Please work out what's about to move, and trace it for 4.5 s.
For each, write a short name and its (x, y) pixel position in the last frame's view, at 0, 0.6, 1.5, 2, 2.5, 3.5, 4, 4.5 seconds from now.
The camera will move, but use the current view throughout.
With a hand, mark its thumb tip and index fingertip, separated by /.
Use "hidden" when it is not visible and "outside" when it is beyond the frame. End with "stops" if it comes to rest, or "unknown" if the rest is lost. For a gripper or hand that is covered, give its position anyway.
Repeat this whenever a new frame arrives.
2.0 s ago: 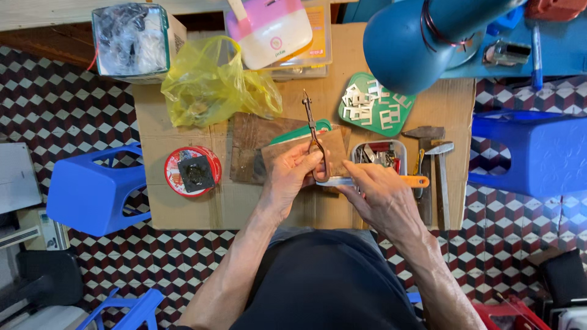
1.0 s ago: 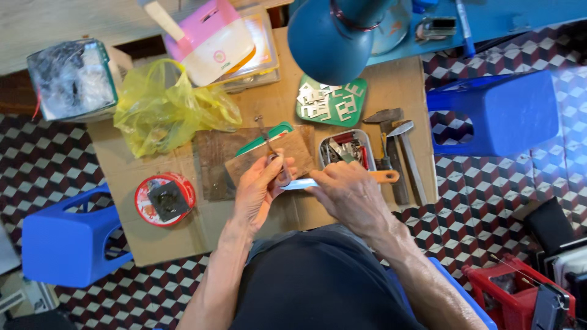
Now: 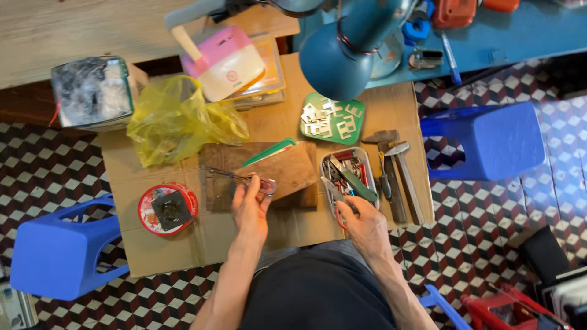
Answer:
metal nippers with looped handles: (242, 178) (230, 195) (260, 189) stops
orange-handled flat file: (339, 202) (349, 177) (356, 190) (370, 168) stops
left hand: (254, 178)/(255, 179) (253, 188)/(258, 189) (283, 193)/(288, 187) (329, 191)/(325, 182) (423, 215)/(454, 214) (351, 127)/(357, 121) unknown
right hand: (341, 207)/(345, 199) (353, 179)/(352, 166) (362, 201)/(360, 195) (372, 231)/(394, 205) (493, 224)/(491, 214) outside outside outside

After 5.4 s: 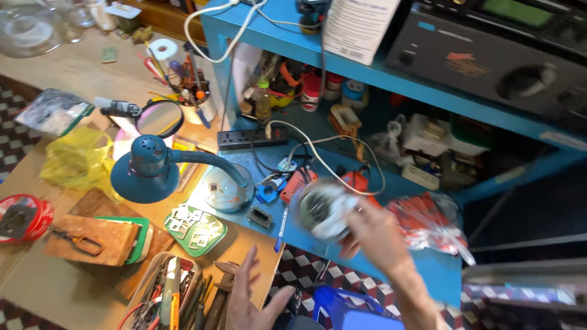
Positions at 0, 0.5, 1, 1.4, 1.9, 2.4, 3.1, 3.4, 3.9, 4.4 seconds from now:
round open tin can: (325, 211) (281, 313) (259, 320) outside outside outside outside outside outside outside
small round cup of dark bits: (316, 207) (270, 305) (254, 322) outside outside outside outside outside (4, 273) (75, 213)
crumpled white cloth: (338, 214) (291, 311) (268, 300) (259, 321) outside outside outside outside outside outside
left hand: (287, 295)/(249, 253) outside/(260, 272) outside/(253, 290) outside/(244, 323) outside outside outside outside (7, 304)/outside outside
right hand: (346, 213)/(337, 205) (303, 306)/(295, 288) outside outside outside/(254, 319) outside outside outside outside/(5, 257) (61, 219)/(73, 200)

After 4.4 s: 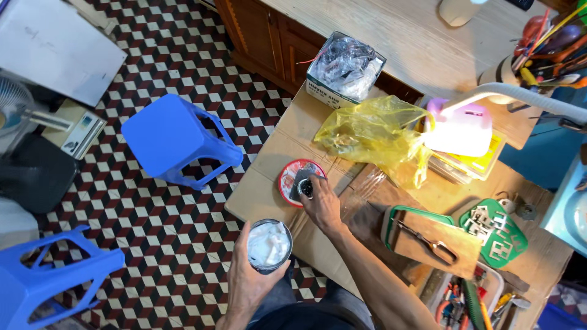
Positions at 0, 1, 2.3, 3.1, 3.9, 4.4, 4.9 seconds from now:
round open tin can: (269, 246) (342, 172) (322, 171) stops
small round cup of dark bits: (306, 188) (281, 185) stops
crumpled white cloth: (269, 245) (342, 172) (321, 175) (320, 174) (321, 184) (317, 176) (329, 191)
left hand: (286, 264)/(244, 223) (344, 194)/(334, 146) (317, 185)/(317, 163) (309, 167)/(310, 169) (298, 189)/(304, 184) (274, 168)/(277, 165) (287, 165)/(285, 163)
right hand: (301, 196)/(310, 175) (332, 243)/(338, 240) (322, 217)/(325, 214) (330, 199)/(335, 195) (326, 191)/(327, 188) (318, 177)/(329, 169) (336, 193)/(339, 193)

